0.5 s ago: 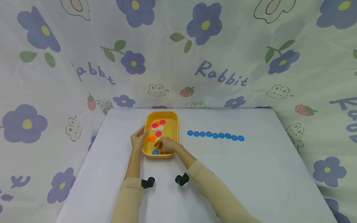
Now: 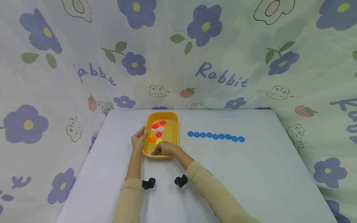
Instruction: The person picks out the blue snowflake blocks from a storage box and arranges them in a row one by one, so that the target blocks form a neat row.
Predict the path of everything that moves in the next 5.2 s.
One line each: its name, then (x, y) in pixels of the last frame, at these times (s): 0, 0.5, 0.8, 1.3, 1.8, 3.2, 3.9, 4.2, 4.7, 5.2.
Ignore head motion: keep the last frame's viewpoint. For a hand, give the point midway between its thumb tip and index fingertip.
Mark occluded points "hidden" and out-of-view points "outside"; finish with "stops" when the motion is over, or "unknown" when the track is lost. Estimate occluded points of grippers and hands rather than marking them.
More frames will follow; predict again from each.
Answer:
blue snowflake block: (155, 154) (155, 154) hidden hidden hidden (173, 131) (197, 128) (205, 128) (215, 130) (227, 131)
right hand: (152, 156) (152, 156) (151, 157) (149, 157) (145, 156) (169, 131) (194, 129) (203, 129) (213, 131) (225, 133)

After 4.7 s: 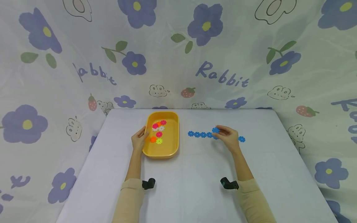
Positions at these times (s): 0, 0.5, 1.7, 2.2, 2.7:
blue snowflake block: (216, 130) (228, 131) (251, 140) stops
right hand: (213, 131) (226, 133) (252, 140) stops

